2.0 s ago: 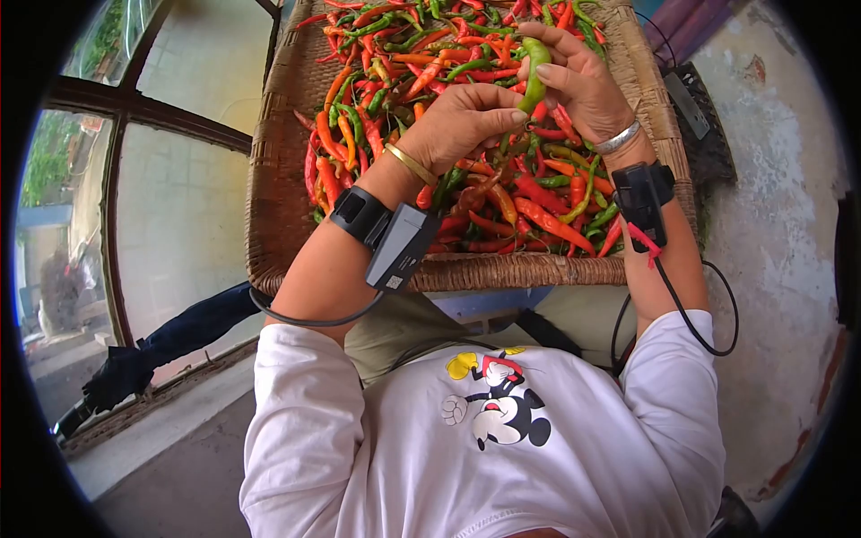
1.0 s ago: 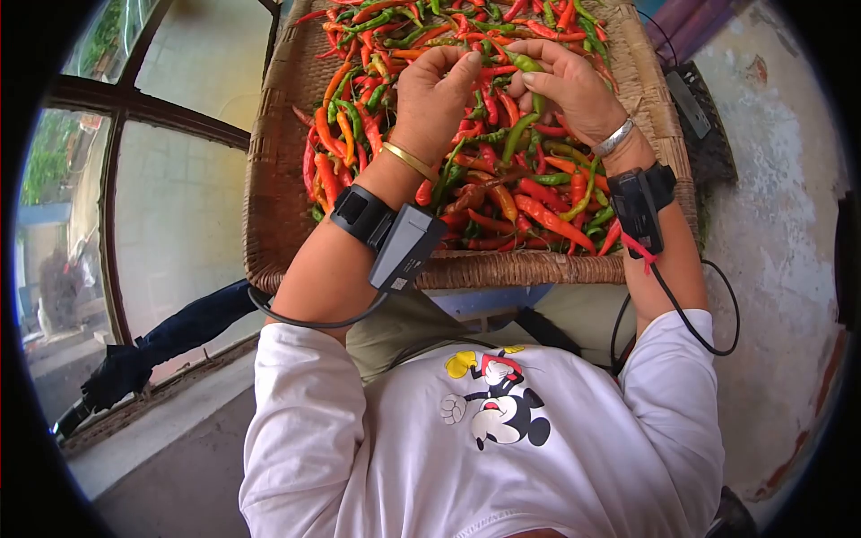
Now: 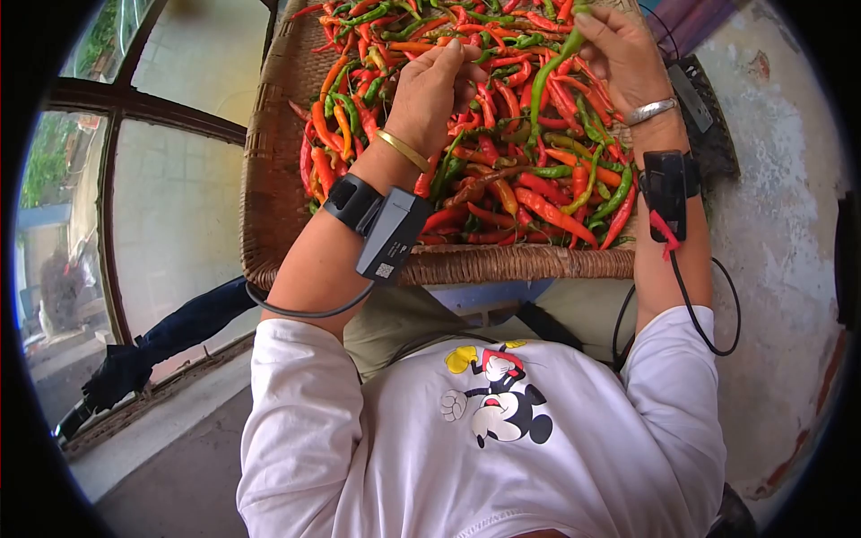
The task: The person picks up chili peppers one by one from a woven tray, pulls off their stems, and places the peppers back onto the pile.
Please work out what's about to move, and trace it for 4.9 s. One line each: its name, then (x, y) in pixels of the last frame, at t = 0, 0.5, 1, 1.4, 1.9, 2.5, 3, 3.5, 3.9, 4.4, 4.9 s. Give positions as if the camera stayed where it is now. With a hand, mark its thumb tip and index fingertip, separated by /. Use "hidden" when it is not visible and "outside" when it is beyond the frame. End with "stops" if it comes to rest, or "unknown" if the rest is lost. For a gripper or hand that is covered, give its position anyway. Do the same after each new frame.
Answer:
orange-red chili pepper: hidden hidden hidden hidden hidden hidden hidden (522, 74) (537, 61) (526, 69) (497, 67)
long red chili pepper: hidden hidden hidden hidden hidden hidden hidden hidden (546, 88) (565, 110) (542, 105)
left hand: (452, 40)/(480, 52) (484, 94)/(490, 86) (491, 87)/(499, 82) (525, 100)/(523, 106) (538, 100)/(532, 107) (525, 148)/(511, 144) (515, 132)/(506, 127) (511, 97)/(501, 82) (529, 95)/(518, 67) (512, 94)/(511, 76) (537, 123)/(527, 116)
right hand: (580, 22)/(569, 17) (529, 144)/(514, 128) (517, 123)/(513, 113) (557, 41)/(547, 54) (543, 49)/(529, 67) (530, 126)/(515, 96) (529, 98)/(526, 86) (539, 63)/(542, 53) (564, 29)/(555, 45) (556, 36)/(542, 43) (552, 39)/(538, 46)

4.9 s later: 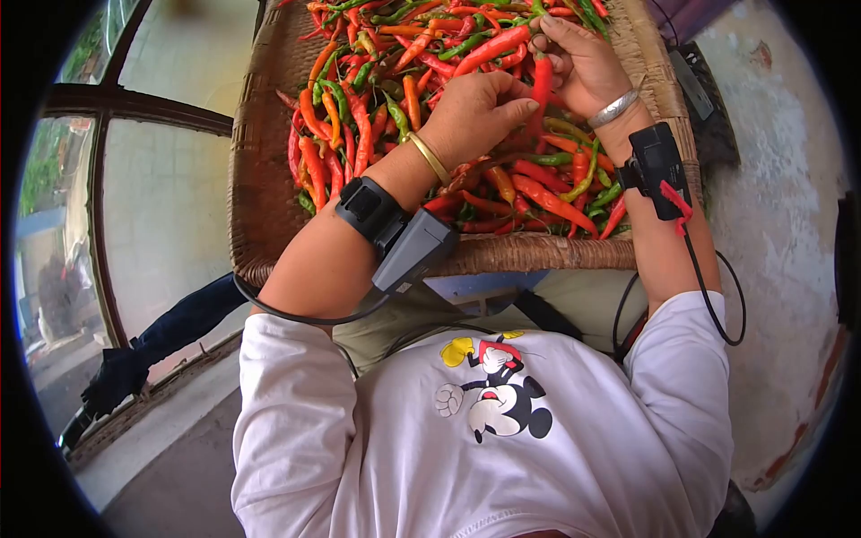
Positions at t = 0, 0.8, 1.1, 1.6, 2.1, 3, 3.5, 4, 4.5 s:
red chili pepper: hidden (537, 100) (530, 80) (539, 62) hidden hidden hidden hidden hidden
left hand: (535, 106)/(525, 99) (518, 118)/(514, 105) (524, 107)/(516, 88) (530, 98)/(522, 84) (514, 81)/(505, 75) (534, 94)/(532, 82) (519, 69)/(504, 53) (521, 87)/(519, 76) (522, 95)/(514, 87)
right hand: (551, 19)/(536, 26) (554, 87)/(557, 77) (538, 51)/(530, 48) (564, 12)/(549, 28) (564, 33)/(568, 32) (529, 35)/(532, 59) outside (555, 83)/(576, 81) (512, 71)/(518, 83)

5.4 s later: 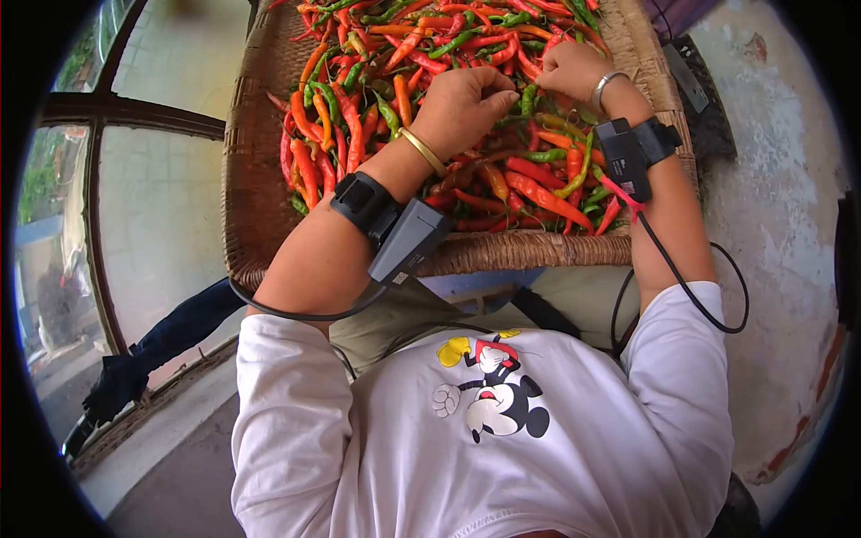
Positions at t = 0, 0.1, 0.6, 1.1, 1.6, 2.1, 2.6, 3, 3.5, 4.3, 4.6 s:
slim red chili pepper: (530, 65) (525, 46) (513, 69) hidden hidden hidden hidden hidden hidden hidden hidden
light green chili pepper: hidden hidden hidden (579, 106) (580, 102) (516, 55) hidden hidden hidden hidden hidden
left hand: (512, 100)/(506, 92) (511, 100)/(506, 94) (520, 98)/(511, 99) (520, 90)/(510, 80) (521, 100)/(513, 91) (523, 94)/(514, 99) (526, 111)/(513, 102) (524, 146)/(512, 138) (508, 181)/(517, 152) (465, 103)/(461, 94) (475, 101)/(471, 101)
right hand: (539, 81)/(560, 80) (536, 70)/(555, 77) (505, 47)/(514, 66) (571, 5)/(567, 22) (560, 83)/(593, 89) (515, 34)/(515, 57) outside (524, 30)/(520, 40) (598, 152)/(600, 132) (485, 101)/(482, 85) (487, 115)/(499, 104)

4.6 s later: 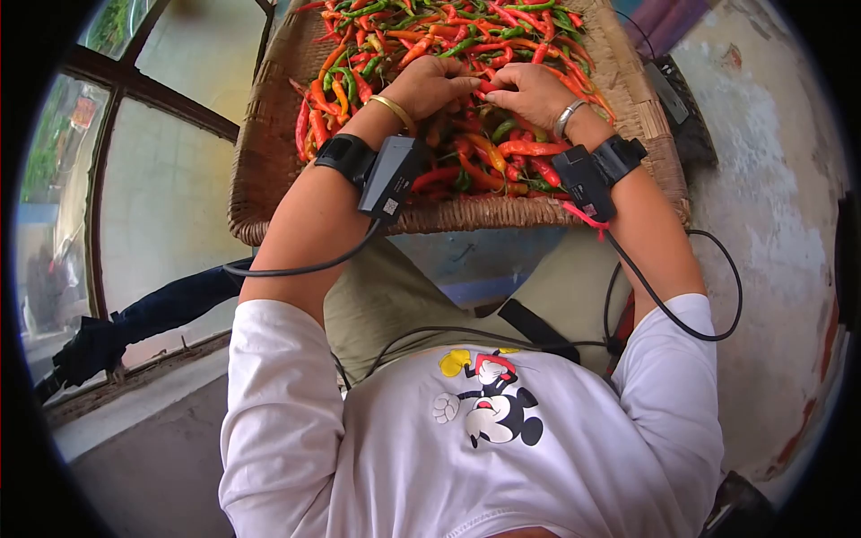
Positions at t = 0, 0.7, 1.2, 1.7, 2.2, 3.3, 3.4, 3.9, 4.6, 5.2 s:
long red chili pepper: (487, 89) (528, 70) hidden hidden hidden hidden hidden hidden hidden hidden
small brownish chili pepper: hidden hidden hidden (458, 46) (492, 49) hidden hidden hidden hidden hidden
orange chili pepper: hidden hidden hidden hidden hidden hidden hidden (530, 112) (530, 112) (511, 81)
curved yellow-green chili pepper: (569, 152) (569, 152) (569, 152) (569, 152) (569, 152) (569, 152) (569, 152) (569, 152) (569, 152) (502, 104)
left hand: (477, 85)/(473, 89) (456, 41)/(463, 45) (436, 33)/(450, 34) (439, 21)/(462, 36) (489, 70)/(486, 64) (458, 103)/(443, 95) (461, 84)/(449, 82) (487, 64)/(476, 75) (479, 114)/(485, 112) (473, 113)/(476, 112)
right hand: (487, 99)/(496, 94) (516, 43)/(505, 57) (455, 73)/(459, 78) (468, 43)/(463, 55) (496, 34)/(497, 47) (466, 63)/(465, 69) (471, 55)/(472, 64) (479, 44)/(482, 55) (506, 28)/(499, 41) (507, 110)/(508, 98)

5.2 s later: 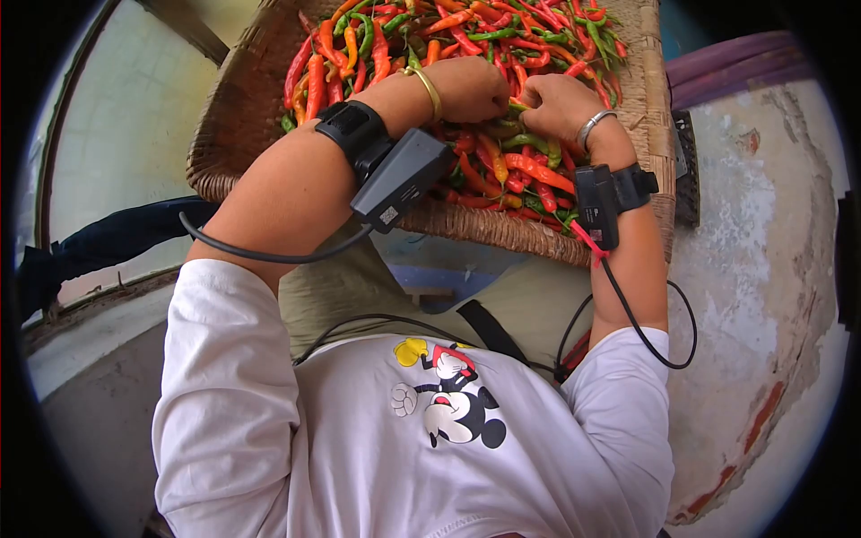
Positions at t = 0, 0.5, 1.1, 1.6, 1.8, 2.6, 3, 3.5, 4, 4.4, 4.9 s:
orange chili pepper: (555, 95) (551, 58) (521, 32) (548, 59) (552, 63) hidden hidden hidden hidden hidden hidden
curved yellow-green chili pepper: (527, 112) (556, 94) (547, 80) (544, 91) (549, 103) (570, 73) (559, 36) (597, 25) hidden hidden hidden
red chili pepper: hidden hidden hidden hidden hidden (542, 123) (542, 123) (542, 123) (541, 118) (540, 114) (529, 83)
left hand: (494, 110)/(495, 109) (536, 107)/(527, 96) (524, 43)/(526, 59) (545, 78)/(547, 59) (548, 83)/(554, 52) (540, 88)/(534, 87) (522, 35)/(525, 49) (523, 70)/(517, 67) (503, 140)/(508, 128) (521, 107)/(510, 94) (542, 71)/(534, 73)
right hand: (529, 119)/(533, 106) (554, 29)/(545, 22) (551, 35)/(539, 38) (560, 27)/(540, 29) (561, 35)/(541, 43) (589, 25)/(571, 27) (536, 41)/(523, 51) (594, 28)/(578, 26) (520, 102)/(516, 94) (526, 87)/(533, 91) (549, 38)/(543, 56)

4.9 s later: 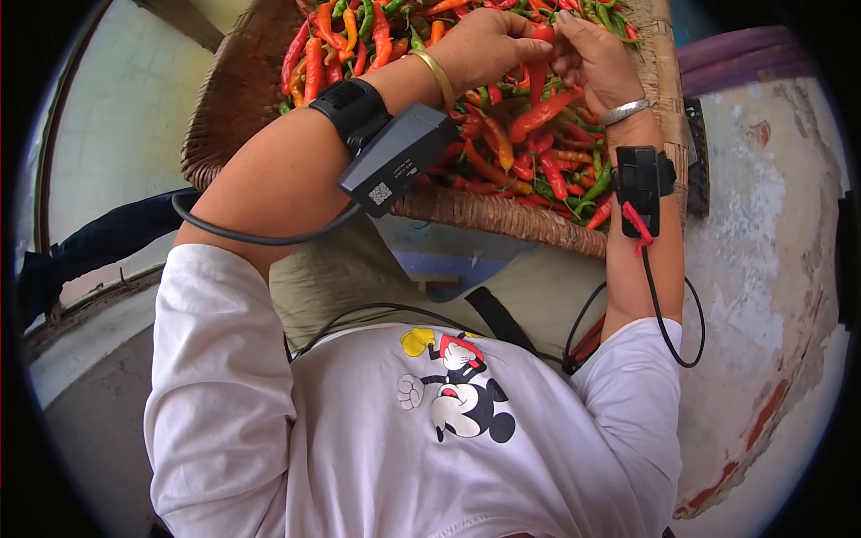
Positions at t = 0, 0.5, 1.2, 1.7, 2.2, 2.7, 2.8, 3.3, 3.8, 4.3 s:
red chili pepper: (540, 65) (581, 24) hidden hidden hidden hidden hidden hidden hidden hidden
yellow-orange chili pepper: hidden hidden hidden hidden (538, 34) (552, 21) (550, 24) hidden hidden hidden
left hand: (553, 52)/(544, 55) (539, 97)/(525, 86) (503, 105)/(511, 99) (502, 115)/(498, 106) (536, 9)/(538, 22) (530, 1)/(534, 28) outside/(529, 21) (525, 5)/(531, 22) (513, 99)/(513, 88) (508, 117)/(506, 108)
right hand: (561, 19)/(554, 37) (623, 5)/(612, 13) (538, 80)/(533, 72) (528, 80)/(528, 68) (545, 32)/(530, 37) (585, 5)/(557, 8) (579, 6)/(548, 5) outside (520, 87)/(523, 71) (539, 93)/(545, 79)

